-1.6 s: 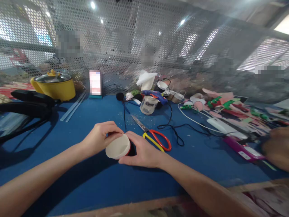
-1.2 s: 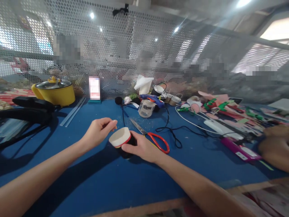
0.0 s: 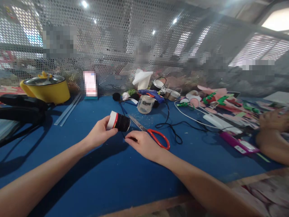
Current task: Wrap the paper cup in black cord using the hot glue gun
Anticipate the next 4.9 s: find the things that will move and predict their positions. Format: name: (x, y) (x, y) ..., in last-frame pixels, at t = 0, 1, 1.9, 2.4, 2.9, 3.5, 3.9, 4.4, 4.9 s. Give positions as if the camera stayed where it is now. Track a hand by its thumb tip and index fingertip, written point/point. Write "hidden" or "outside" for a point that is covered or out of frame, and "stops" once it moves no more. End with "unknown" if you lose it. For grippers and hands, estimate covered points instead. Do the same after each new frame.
paper cup wrapped in black cord: (119, 122) (121, 130) (122, 132) (118, 133) stops
blue hot glue gun: (152, 95) (151, 95) (152, 85) (149, 114) (140, 134) (139, 135) (140, 133) (140, 133) (139, 137)
left hand: (119, 128)/(119, 123) (120, 135)/(121, 136) (120, 138)/(121, 137) (118, 139)/(118, 139) (119, 139)/(118, 138) (119, 139)/(120, 135) (119, 139)/(120, 132) stops
right hand: (126, 139)/(124, 142) (151, 92)/(153, 98) (156, 87)/(155, 93) (146, 122)/(146, 126) (138, 141)/(137, 141) (137, 141)/(139, 144) stops

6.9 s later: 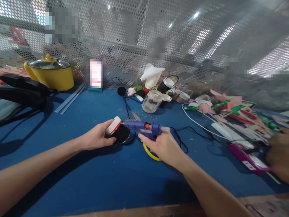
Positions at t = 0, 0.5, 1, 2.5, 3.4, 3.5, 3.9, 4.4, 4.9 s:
blue hot glue gun: (146, 128) (146, 126) (147, 129) (145, 125) (145, 124) (146, 125) (143, 134) (145, 130) (143, 124)
right hand: (141, 135)/(142, 138) (141, 134)/(147, 142) (142, 135)/(141, 138) (141, 131)/(143, 139) (142, 132)/(144, 139) (141, 133)/(143, 139) (139, 140)/(138, 143) (140, 137)/(141, 140) (139, 131)/(142, 138)

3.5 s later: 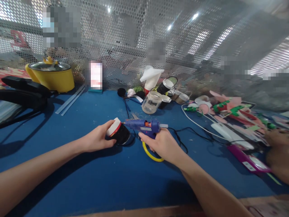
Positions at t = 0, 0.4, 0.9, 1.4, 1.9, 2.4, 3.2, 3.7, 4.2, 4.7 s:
paper cup wrapped in black cord: (118, 131) (118, 131) (119, 131) (119, 131) (118, 131) (118, 131) (118, 132) (117, 129) (113, 121) (117, 125)
blue hot glue gun: (145, 126) (142, 135) (145, 130) (143, 125) (155, 104) (161, 96) stops
left hand: (116, 140)/(122, 126) (116, 139)/(121, 127) (116, 139)/(121, 127) (116, 139)/(121, 125) (115, 139)/(120, 126) (115, 139)/(119, 128) (115, 139)/(120, 129) (116, 136)/(118, 128) (115, 126)/(114, 121) (118, 134)/(119, 128)
right hand: (141, 134)/(143, 139) (138, 141)/(138, 143) (140, 137)/(141, 141) (139, 131)/(142, 138) (151, 110)/(153, 112) (163, 90)/(159, 98) (161, 94)/(161, 99) (126, 140)/(128, 143) (116, 147)/(118, 135) (134, 125)/(133, 131)

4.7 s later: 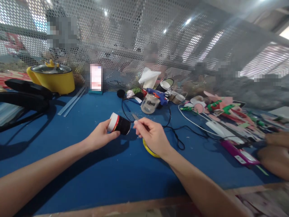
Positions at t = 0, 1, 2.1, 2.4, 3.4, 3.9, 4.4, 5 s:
paper cup wrapped in black cord: (119, 124) (128, 139) (130, 139) (129, 139) (124, 131) stops
left hand: (121, 132)/(121, 127) (127, 148)/(127, 149) (128, 150)/(130, 149) (128, 150)/(130, 148) (124, 133)/(126, 131) (125, 140)/(125, 141) (125, 136)/(125, 135) (123, 136)/(127, 133)
right hand: (136, 123)/(135, 129) (139, 121)/(137, 127) (133, 125)/(134, 132) (132, 126)/(130, 131) (123, 142)/(127, 126) (132, 130)/(131, 130) (134, 129)/(133, 130) (134, 130)/(128, 130)

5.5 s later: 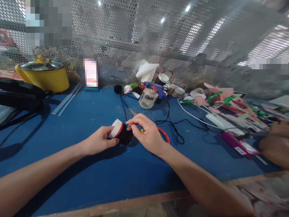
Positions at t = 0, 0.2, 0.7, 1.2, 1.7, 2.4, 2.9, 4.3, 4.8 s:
paper cup wrapped in black cord: (121, 132) (122, 132) (121, 133) (121, 133) (121, 132) (120, 131) (117, 122) (110, 116) (111, 119)
ball of black cord: (118, 89) (118, 89) (118, 89) (118, 89) (118, 89) (118, 89) (118, 89) (112, 88) (109, 86)
left hand: (121, 141)/(123, 138) (120, 141)/(123, 140) (121, 142)/(122, 143) (121, 142)/(124, 142) (124, 138)/(122, 142) (122, 133)/(124, 135) (116, 126)/(117, 125) (107, 118)/(109, 122) (109, 121)/(111, 125)
right hand: (133, 125)/(127, 124) (131, 128)/(127, 128) (128, 132)/(129, 135) (129, 129)/(129, 134) (128, 130)/(129, 134) (127, 129)/(127, 133) (130, 125)/(131, 128) (114, 89)/(116, 87) unknown

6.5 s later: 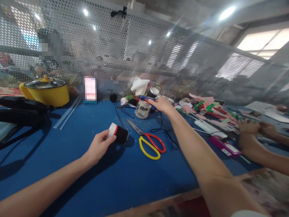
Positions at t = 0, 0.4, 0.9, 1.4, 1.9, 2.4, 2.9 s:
blue hot glue gun: (149, 100) (150, 99) (146, 116) (139, 132) stops
right hand: (148, 101)/(152, 104) (150, 102)/(151, 104) (145, 126)/(142, 127) (137, 139)/(139, 143) (136, 141)/(135, 142) (137, 140)/(137, 142) (137, 140)/(138, 142)

